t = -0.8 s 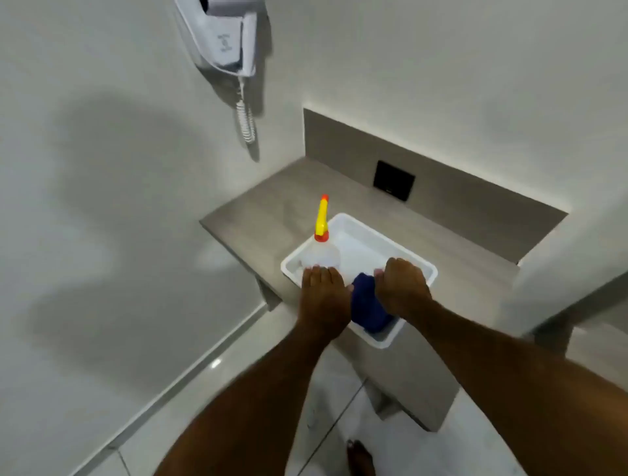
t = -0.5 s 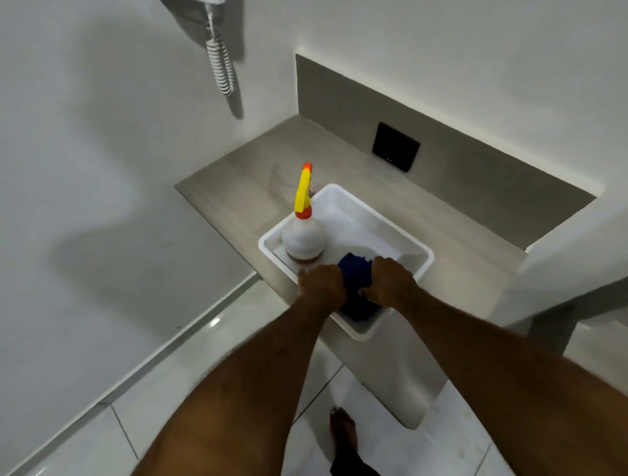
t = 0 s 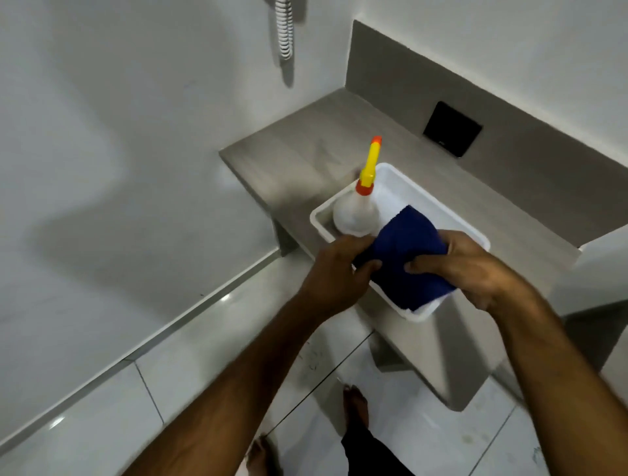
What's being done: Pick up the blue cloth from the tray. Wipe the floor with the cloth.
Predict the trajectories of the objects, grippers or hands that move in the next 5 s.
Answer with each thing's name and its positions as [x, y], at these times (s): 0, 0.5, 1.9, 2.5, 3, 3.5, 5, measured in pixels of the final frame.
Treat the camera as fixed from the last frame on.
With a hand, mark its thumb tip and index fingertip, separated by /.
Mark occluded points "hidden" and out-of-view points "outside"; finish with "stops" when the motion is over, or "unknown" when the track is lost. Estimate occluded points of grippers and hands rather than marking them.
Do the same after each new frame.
blue cloth: [405, 258] [301, 366] [273, 362] [302, 372] [305, 371] [292, 379] [250, 332]
left hand: [378, 263]/[383, 249] [249, 390]/[232, 368] [264, 391]/[244, 362] [265, 390]/[244, 361] [265, 391]/[243, 361] [265, 391]/[243, 361] [253, 380]/[228, 349]
right hand: [406, 271]/[404, 250] [302, 371]/[302, 354] [273, 374]/[267, 359] [307, 379]/[295, 371] [309, 378]/[298, 370] [296, 388]/[285, 377] [247, 344]/[243, 327]

